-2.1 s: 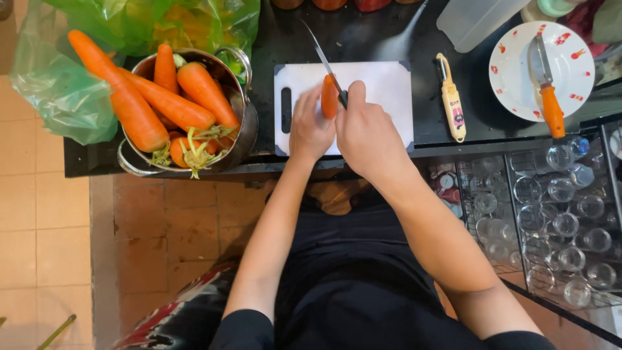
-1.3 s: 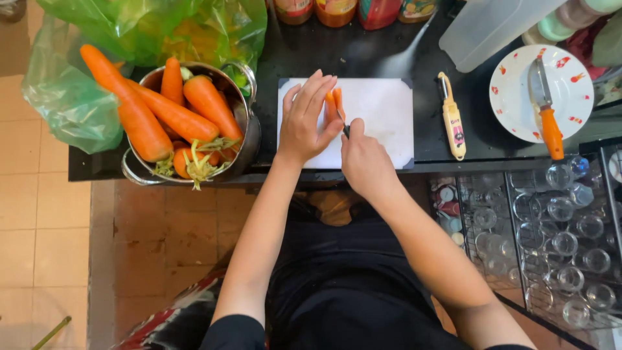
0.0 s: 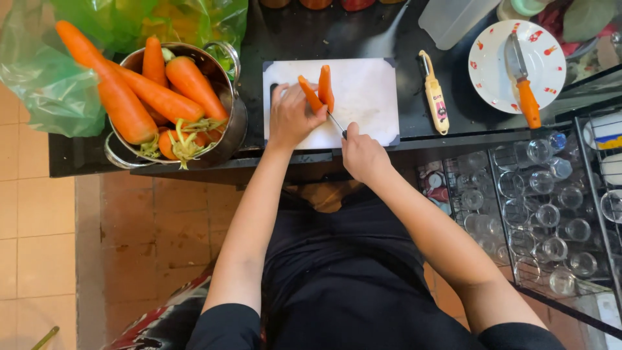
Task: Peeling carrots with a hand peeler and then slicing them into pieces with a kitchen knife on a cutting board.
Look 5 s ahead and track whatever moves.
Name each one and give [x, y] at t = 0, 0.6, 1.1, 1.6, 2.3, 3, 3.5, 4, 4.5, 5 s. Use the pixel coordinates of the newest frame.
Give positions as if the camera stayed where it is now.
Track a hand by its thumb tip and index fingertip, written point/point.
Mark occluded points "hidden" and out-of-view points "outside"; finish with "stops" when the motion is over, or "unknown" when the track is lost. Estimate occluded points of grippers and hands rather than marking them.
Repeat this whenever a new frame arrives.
black-handled kitchen knife: [335, 122] [372, 119] [378, 57] [375, 79] [313, 117] [313, 115] [315, 119] [318, 119] stops
peeled carrot half: [326, 89] [326, 89] [357, 72] [367, 94] stops
left hand: [327, 107]/[318, 91] [304, 101]/[285, 71] [317, 149]/[305, 109] [314, 140]/[308, 114] [300, 127]/[297, 124] [304, 132]/[299, 136] [306, 132]/[300, 134] [300, 122]/[298, 107] [314, 132]/[307, 114] [319, 137]/[307, 115]
right hand: [343, 141]/[354, 135] [343, 149]/[356, 134] [357, 95]/[372, 86] [369, 102]/[380, 98] [317, 149]/[327, 146] [319, 143]/[330, 141] [319, 147]/[332, 145] [322, 148]/[334, 144] [322, 148]/[335, 145] [325, 151]/[338, 148]

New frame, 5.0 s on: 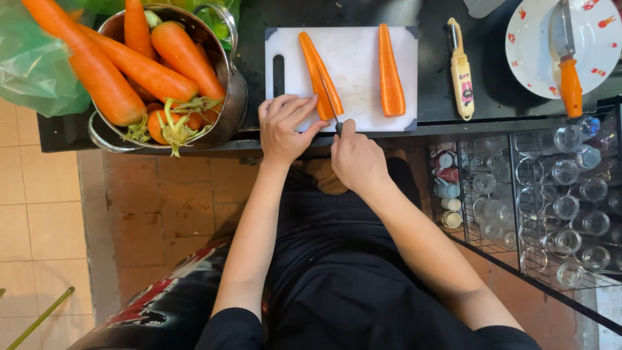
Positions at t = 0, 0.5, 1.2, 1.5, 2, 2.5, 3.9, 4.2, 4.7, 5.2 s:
black-handled kitchen knife: [330, 101] [332, 104] [332, 102] [331, 102] [334, 101] [338, 111] [341, 113] [339, 115] [336, 110] [341, 106]
left hand: [327, 123]/[315, 98] [328, 124]/[314, 99] [328, 123]/[315, 98] [327, 124]/[315, 98] [327, 123]/[316, 97] [330, 106]/[340, 76] [329, 111]/[339, 77] [328, 104]/[338, 76] [326, 103]/[335, 80] [328, 126]/[334, 105]
right hand: [333, 139]/[348, 136] [335, 140]/[349, 137] [334, 140]/[349, 137] [335, 140]/[349, 138] [338, 139]/[352, 136] [338, 138]/[353, 135] [342, 136]/[356, 132] [341, 135]/[354, 132] [341, 133]/[355, 131] [346, 136]/[358, 132]

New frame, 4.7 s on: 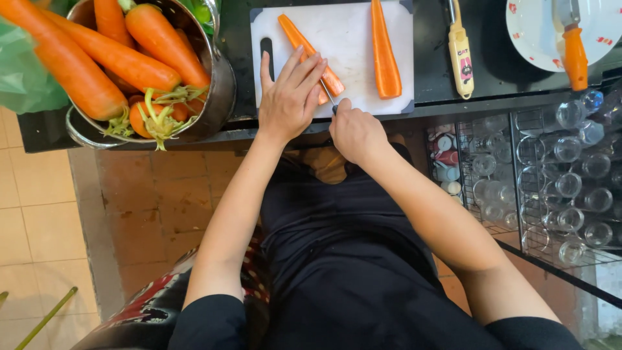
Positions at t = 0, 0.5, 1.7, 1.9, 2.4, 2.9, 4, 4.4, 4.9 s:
black-handled kitchen knife: [328, 94] [332, 90] [323, 89] [323, 86] [343, 101] [385, 109] [426, 72] [405, 26] [399, 31]
long peeled carrot piece: [304, 50] [311, 60] [283, 36] [278, 34] [287, 34] [284, 55] stops
peeled carrot half: [385, 51] [385, 51] [385, 51] [385, 51] [385, 51] [385, 51] [385, 51] [381, 48] [362, 50]
short peeled carrot wedge: hidden hidden [303, 31] [295, 23] [308, 29] [305, 58] stops
left hand: [315, 87]/[324, 61] [318, 110]/[324, 88] [310, 34]/[293, 18] [302, 26]/[286, 13] [308, 52]/[292, 28] [340, 158]/[344, 142] [350, 345]/[366, 341] [355, 134]/[361, 118] [361, 106]/[351, 66]
right hand: [333, 117]/[348, 115] [338, 120]/[351, 116] [336, 124]/[353, 123] [337, 116]/[353, 115] [352, 134]/[361, 132] [381, 143]/[380, 153] [405, 112]/[409, 113] [378, 79]/[398, 64] [386, 73]/[395, 72]

